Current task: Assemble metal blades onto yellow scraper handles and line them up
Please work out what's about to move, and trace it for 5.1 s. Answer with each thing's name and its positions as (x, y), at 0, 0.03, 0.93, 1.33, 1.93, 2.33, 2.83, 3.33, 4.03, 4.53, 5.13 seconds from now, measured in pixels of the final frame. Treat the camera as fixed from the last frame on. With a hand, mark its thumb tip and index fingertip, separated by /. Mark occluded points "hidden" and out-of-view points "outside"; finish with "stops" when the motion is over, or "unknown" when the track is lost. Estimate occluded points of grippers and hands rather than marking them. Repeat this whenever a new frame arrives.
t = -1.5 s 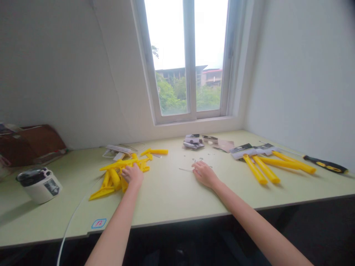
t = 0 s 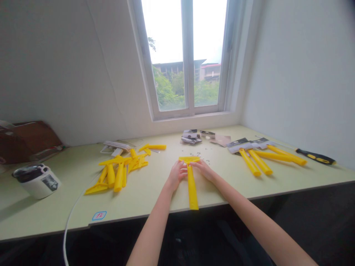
yellow scraper handle: (191, 183) (191, 183) (198, 179) (198, 180) (198, 180) (198, 181) (200, 178) (190, 185) (182, 185) (184, 181) (186, 183)
metal scraper blade: hidden hidden hidden hidden hidden (165, 156) (177, 159) (187, 168) (193, 168) (188, 153) (187, 156)
left hand: (184, 161)/(187, 161) (185, 162)/(187, 161) (131, 168)/(131, 168) (129, 167)/(132, 168) (129, 161)/(134, 156) (162, 154)/(158, 148) (173, 158)/(172, 156) (186, 162)/(189, 160) (192, 166)/(195, 166) (185, 161)/(182, 154) (188, 162)/(189, 159)
right hand: (190, 163)/(185, 162) (190, 163)/(185, 162) (193, 160)/(190, 166) (192, 161)/(189, 167) (192, 162)/(189, 167) (191, 162)/(189, 167) (192, 159)/(190, 163) (189, 163)/(188, 165) (193, 162)/(189, 159) (198, 157)/(197, 155) (194, 159)/(195, 161)

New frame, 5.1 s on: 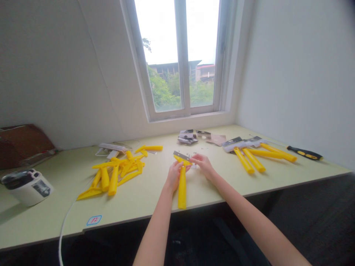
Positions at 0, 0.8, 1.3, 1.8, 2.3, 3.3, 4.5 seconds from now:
yellow scraper handle: (183, 183) (182, 185) (182, 186) (183, 186) (182, 187) (181, 190) (179, 191)
metal scraper blade: (183, 156) (184, 157) (182, 159) (192, 148) (197, 154) (187, 159) (182, 163)
right hand: (190, 159)/(192, 160) (192, 157)/(191, 159) (190, 159)/(192, 163) (199, 151)/(199, 152) (203, 149)/(203, 148) (189, 162)/(188, 163) (187, 164)/(190, 169)

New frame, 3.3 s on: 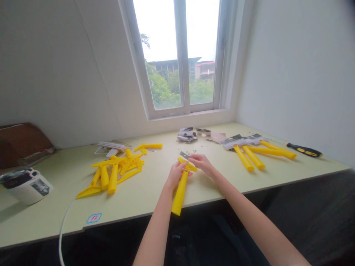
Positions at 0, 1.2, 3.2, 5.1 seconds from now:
metal scraper blade: (186, 157) (182, 161) (177, 160) hidden
left hand: (188, 163)/(188, 161) (181, 160)/(182, 161) (176, 161)/(177, 162) (176, 161)/(181, 166)
right hand: (189, 160)/(188, 161) (187, 161)/(190, 167) (189, 157)/(188, 156) (167, 152)/(163, 151)

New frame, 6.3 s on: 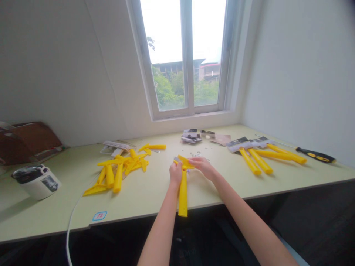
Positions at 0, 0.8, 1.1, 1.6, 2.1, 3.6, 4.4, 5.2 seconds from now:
yellow scraper handle: (184, 189) (185, 189) (187, 189) (190, 192) (189, 192) (188, 191) (185, 187) (184, 189)
left hand: (180, 162)/(183, 164) (182, 161)/(183, 162) (177, 159)/(184, 162) (175, 161)/(177, 163) (174, 162)/(177, 164) (176, 161)/(176, 164) (187, 163)/(188, 165) (188, 163)/(189, 166)

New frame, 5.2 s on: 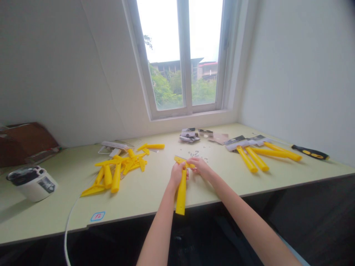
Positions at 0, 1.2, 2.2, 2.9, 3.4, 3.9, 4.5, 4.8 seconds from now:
right hand: (188, 162)/(188, 165) (212, 156)/(209, 157) (184, 161)/(183, 162) (184, 162)/(183, 159) (208, 154)/(206, 155) (206, 157)/(204, 159) (193, 165)/(192, 166) (192, 166)/(191, 166)

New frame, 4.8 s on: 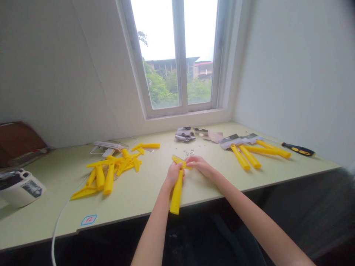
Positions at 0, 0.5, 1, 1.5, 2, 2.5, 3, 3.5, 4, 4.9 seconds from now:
yellow scraper handle: (177, 187) (177, 186) (177, 187) (178, 188) (180, 186) (182, 179) (172, 177) (165, 173) (169, 176) (168, 178)
yellow blade clamp plate: (181, 163) (181, 162) (182, 163) (183, 162) (184, 161) (184, 162) (174, 153) (170, 154) (176, 156) (176, 156)
left hand: (183, 163)/(182, 165) (182, 162)/(182, 164) (183, 162)/(183, 164) (184, 161)/(183, 164) (185, 174)/(189, 162) (184, 176)/(190, 164) (177, 166)/(178, 155) (170, 161)/(166, 153) (174, 165)/(172, 155) (176, 167)/(174, 155)
right hand: (187, 165)/(186, 165) (187, 163)/(185, 161) (188, 163)/(184, 161) (188, 165)/(186, 163) (189, 163)/(187, 161) (190, 164)/(187, 162) (196, 153)/(191, 155) (204, 157)/(203, 157) (196, 157)/(194, 158) (179, 155)/(177, 156)

